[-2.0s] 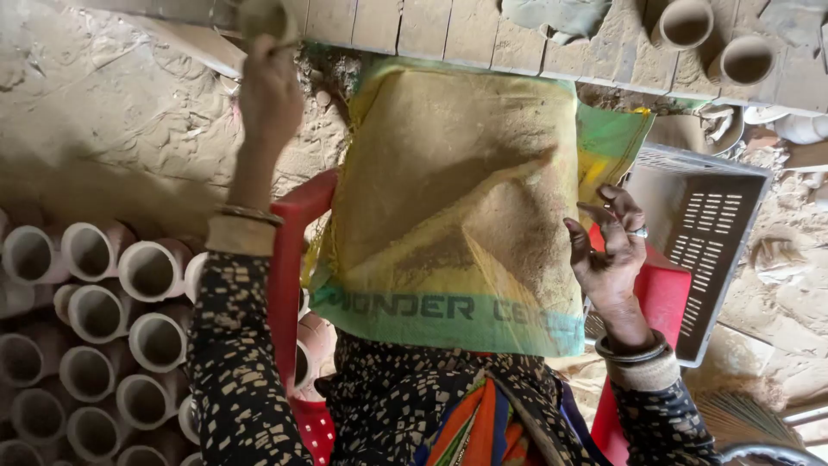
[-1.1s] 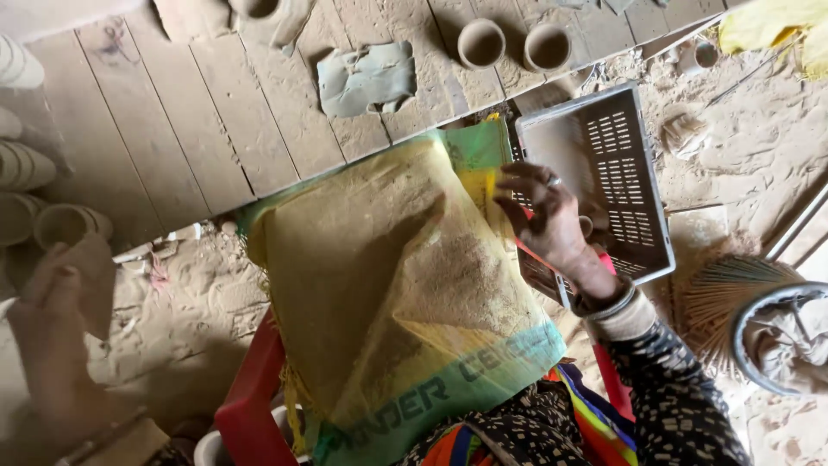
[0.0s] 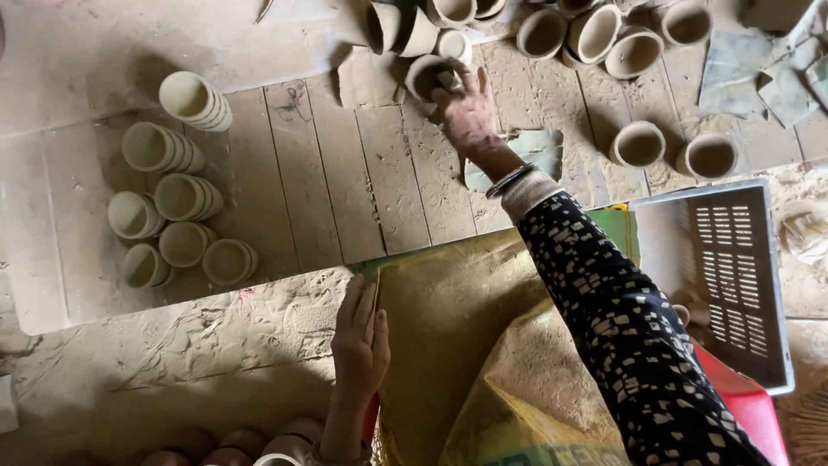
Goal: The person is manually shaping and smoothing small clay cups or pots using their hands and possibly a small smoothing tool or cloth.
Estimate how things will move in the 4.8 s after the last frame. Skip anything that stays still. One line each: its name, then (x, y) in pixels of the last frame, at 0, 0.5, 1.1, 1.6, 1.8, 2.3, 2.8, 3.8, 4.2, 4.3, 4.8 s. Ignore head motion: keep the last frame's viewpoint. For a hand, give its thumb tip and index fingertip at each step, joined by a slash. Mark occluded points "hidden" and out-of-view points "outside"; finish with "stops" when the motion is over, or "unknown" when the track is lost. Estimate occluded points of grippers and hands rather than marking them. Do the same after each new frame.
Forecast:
small ribbed clay cup: (430, 80) (541, 196) (688, 386) outside outside outside outside outside outside outside outside
brown sandpaper piece: (376, 293) (380, 290) (400, 317) (588, 395) (600, 393) (625, 389) (582, 376) (564, 442) (533, 397) (518, 369) (570, 371)
left hand: (379, 310)/(373, 284) (383, 305)/(379, 278) (390, 338)/(392, 299) (569, 450)/(575, 341) outside/(590, 386) (595, 375)/(582, 294) (562, 354)/(550, 282) outside/(627, 448) (627, 434)/(617, 389) (597, 381)/(589, 343) (548, 398)/(561, 345)
right hand: (452, 108)/(412, 86) (545, 187)/(508, 166) (643, 265)/(582, 246) (596, 376)/(590, 350) (612, 399)/(606, 373) (593, 378)/(590, 373) (570, 404)/(568, 400) (629, 397)/(606, 361) (615, 376)/(599, 351) (612, 376)/(595, 348) (623, 386)/(607, 354)

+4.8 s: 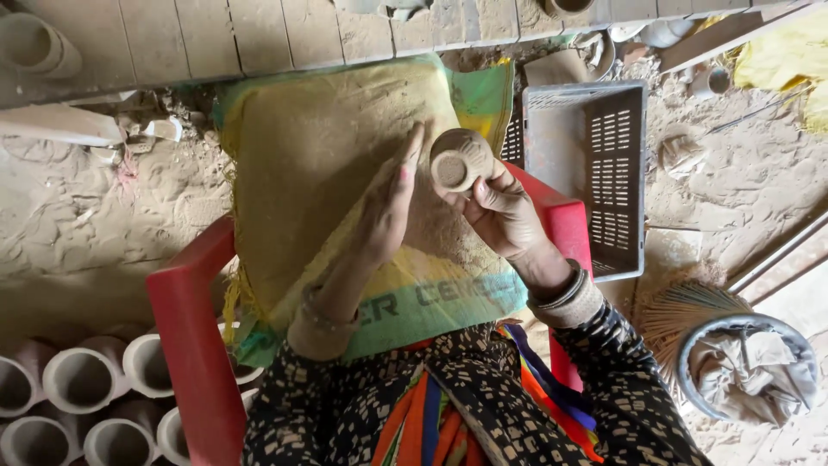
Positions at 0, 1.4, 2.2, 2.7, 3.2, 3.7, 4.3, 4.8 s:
brown sandpaper piece: (423, 145) (404, 143) (402, 188) (406, 182) (431, 138) (404, 144) (388, 153) (404, 187)
left hand: (401, 166)/(418, 126) (391, 174)/(396, 121) (460, 221)/(448, 171) (458, 208)/(445, 162) (444, 185)/(426, 140) (394, 190)/(398, 138) (448, 188)/(434, 135) (471, 223)/(456, 175)
right hand: (478, 175)/(466, 150) (469, 199)/(461, 168) (469, 188)/(472, 179) (465, 189)/(475, 190) (461, 192)/(471, 204) (473, 190)/(464, 164) (462, 198)/(454, 180) (473, 187)/(473, 170)

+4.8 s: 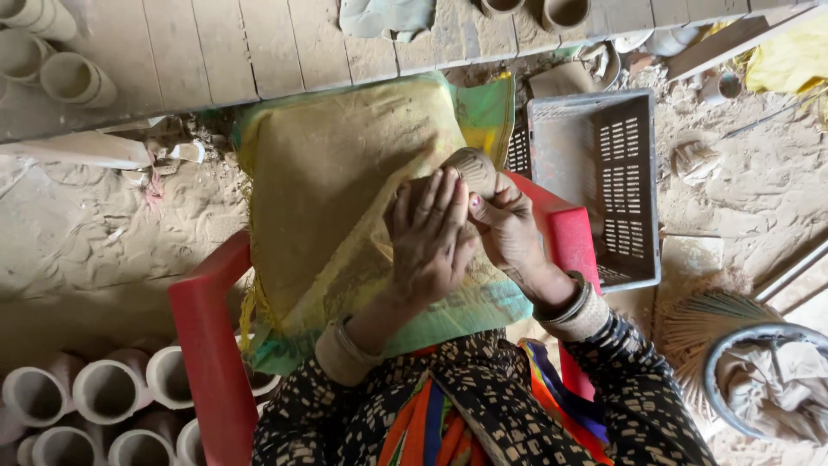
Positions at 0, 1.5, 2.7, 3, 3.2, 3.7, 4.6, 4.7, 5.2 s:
small ribbed clay cup: (470, 173) (438, 213) (443, 222) (467, 217) (466, 214) (466, 207) (462, 218) (462, 219) (460, 225)
brown sandpaper piece: (409, 194) (366, 183) (426, 259) (449, 197) (422, 215) (467, 162) (436, 201) (443, 233) (432, 184)
left hand: (474, 229)/(458, 182) (407, 197)/(388, 138) (418, 188)/(460, 176) (449, 188)/(443, 152) (493, 205)/(485, 158) (450, 153)/(464, 128) (451, 173)/(455, 142) (452, 186)/(458, 153) (449, 171)/(468, 152)
right hand: (476, 194)/(476, 178) (431, 245)/(424, 231) (432, 232)/(461, 194) (453, 217)/(462, 189) (467, 211)/(463, 196) (477, 199)/(484, 189) (459, 222)/(462, 202) (461, 222)/(463, 205) (464, 211)/(460, 195)

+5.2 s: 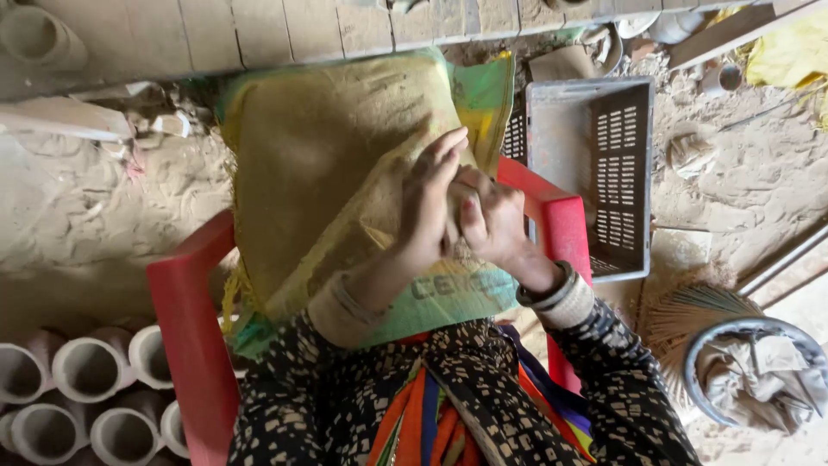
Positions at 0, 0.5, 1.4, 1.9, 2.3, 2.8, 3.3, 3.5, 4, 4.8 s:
small ribbed clay cup: (457, 211) (451, 231) hidden hidden hidden (467, 232) (493, 214) (492, 204) (506, 191) (488, 202)
brown sandpaper piece: (430, 168) (421, 176) hidden hidden (430, 213) (430, 187) (427, 146) (425, 179) (447, 210) (418, 163)
left hand: (448, 156)/(467, 137) (471, 161)/(478, 132) (439, 171)/(452, 151) (464, 166)/(472, 144) (525, 262)/(541, 229) (427, 151)/(444, 157) (420, 197)/(426, 154) (481, 229)/(497, 216) (498, 225)/(506, 207) (455, 216)/(479, 194)
right hand: (462, 196)/(458, 180) (462, 196)/(449, 210) (450, 228)/(443, 211) (449, 218)/(446, 210) (467, 220)/(461, 212) (489, 212)/(467, 203) (523, 180)/(461, 204) (511, 174)/(474, 176) (528, 187)/(498, 161) (497, 174)/(469, 178)

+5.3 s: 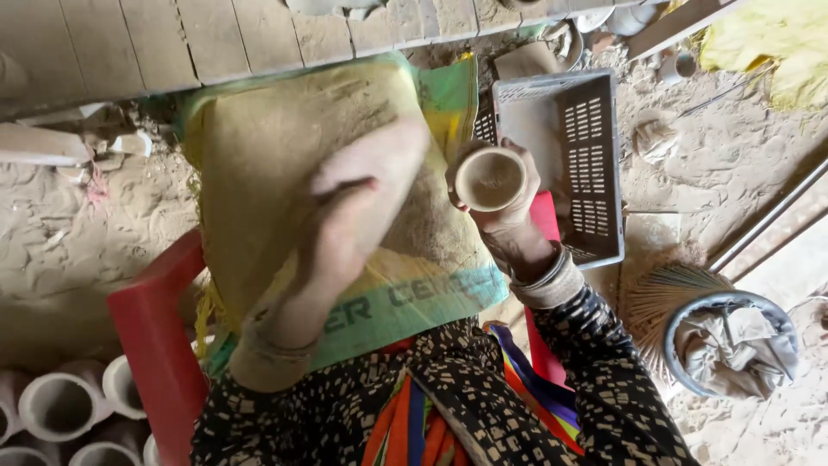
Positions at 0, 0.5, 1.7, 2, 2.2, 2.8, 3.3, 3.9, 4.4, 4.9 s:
small ribbed clay cup: (490, 179) (471, 189) (446, 189) (465, 196) (468, 192) (448, 184) (485, 172) (476, 182) stops
brown sandpaper piece: (375, 155) (413, 168) (381, 167) (428, 206) (430, 203) (388, 166) (437, 188) (418, 183) stops
left hand: (387, 197)/(394, 192) (458, 220)/(476, 184) (425, 219)/(428, 198) (455, 223)/(468, 211) (469, 215)/(471, 210) (431, 209)/(433, 194) (458, 209)/(481, 184) (470, 222)/(480, 186) (478, 208)/(482, 173) (473, 213)/(475, 190)
right hand: (522, 139)/(465, 151) (494, 155)/(440, 158) (459, 157)/(430, 170) (471, 170)/(441, 175) (494, 174)/(459, 161) (462, 156)/(435, 162) (522, 142)/(470, 140) (495, 144)/(454, 149) (489, 159)/(471, 154) (501, 153)/(476, 152)

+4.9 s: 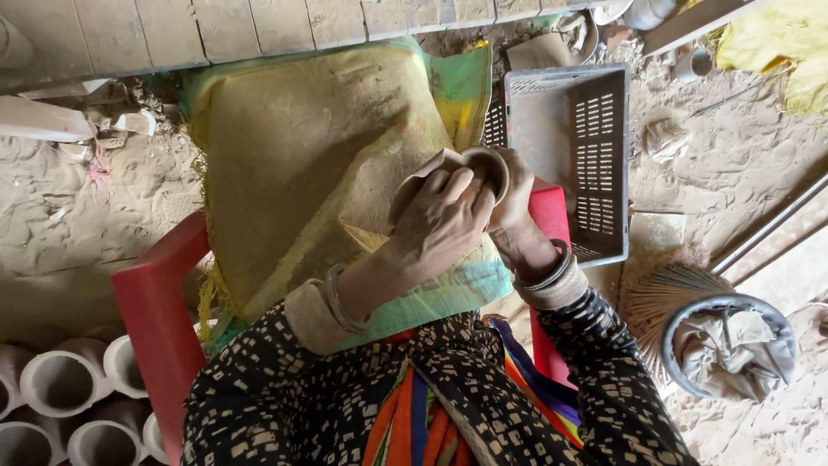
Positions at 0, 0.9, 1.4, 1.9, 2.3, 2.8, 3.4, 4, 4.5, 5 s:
small ribbed clay cup: (483, 176) (472, 176) (497, 177) (490, 186) (482, 174) (492, 167) (475, 171) (481, 172) (490, 160) (454, 185)
brown sandpaper piece: (424, 177) (419, 181) (367, 157) (416, 204) (479, 187) (391, 157) (386, 168) (448, 203) (453, 189) (377, 188)
left hand: (479, 214)/(482, 190) (474, 207)/(486, 182) (362, 201)/(393, 158) (487, 255)/(497, 216) (502, 236)/(518, 194) (415, 190)/(437, 146) (412, 199)/(434, 174) (481, 224)/(493, 194) (460, 210)/(469, 181) (433, 218)/(427, 166)
right hand: (508, 153)/(483, 152) (500, 155)/(471, 153) (515, 134)/(466, 157) (496, 146)/(456, 167) (516, 155)/(467, 154) (528, 136)/(488, 131) (506, 139)/(455, 143) (500, 163)/(468, 161) (489, 152)/(472, 143) (478, 147)/(448, 152)

